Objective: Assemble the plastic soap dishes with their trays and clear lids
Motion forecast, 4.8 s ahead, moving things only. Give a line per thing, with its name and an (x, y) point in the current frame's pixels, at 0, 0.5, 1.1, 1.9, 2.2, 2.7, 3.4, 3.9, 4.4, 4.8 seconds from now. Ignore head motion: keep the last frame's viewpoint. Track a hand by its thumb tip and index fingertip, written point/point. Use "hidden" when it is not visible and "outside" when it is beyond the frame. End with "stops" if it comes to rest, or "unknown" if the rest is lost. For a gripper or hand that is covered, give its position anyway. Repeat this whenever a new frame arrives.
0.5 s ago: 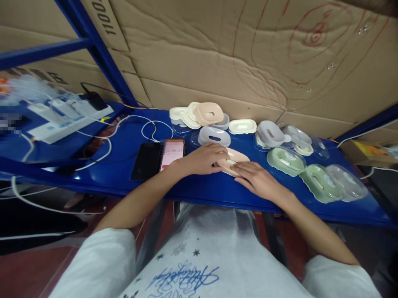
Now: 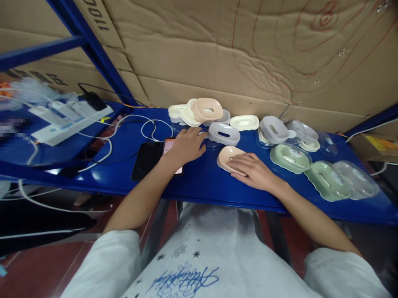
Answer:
peach soap dish: (231, 159) (227, 161) (229, 159) (231, 159) (228, 159) (257, 153) (320, 154) (309, 154) stops
clear plastic lid: (211, 144) (223, 141) (229, 155) (231, 155) (228, 156) (277, 149) (322, 150) (311, 152) stops
lavender slotted soap tray: (224, 134) (246, 142) (244, 140) (244, 140) (244, 140) (244, 140) (244, 140) (244, 140) (230, 138) (222, 131)
cream soap dish base: (244, 123) (244, 123) (244, 123) (244, 123) (244, 123) (244, 123) (244, 123) (244, 123) (244, 121) (228, 148)
left hand: (204, 144)/(207, 136) (219, 146)/(221, 137) (228, 170)/(236, 146) (226, 170)/(233, 146) (226, 171)/(234, 148) (233, 172)/(245, 147) (234, 167)/(243, 150) (237, 165)/(243, 149) (228, 150)/(228, 144) (222, 143)/(223, 137)
right hand: (232, 176)/(225, 166) (234, 174)/(226, 164) (237, 170)/(233, 152) (241, 170)/(236, 153) (240, 172)/(236, 153) (286, 170)/(302, 144) (325, 161)/(326, 145) (322, 152)/(319, 145) (249, 138)/(245, 128) (230, 157)/(223, 155)

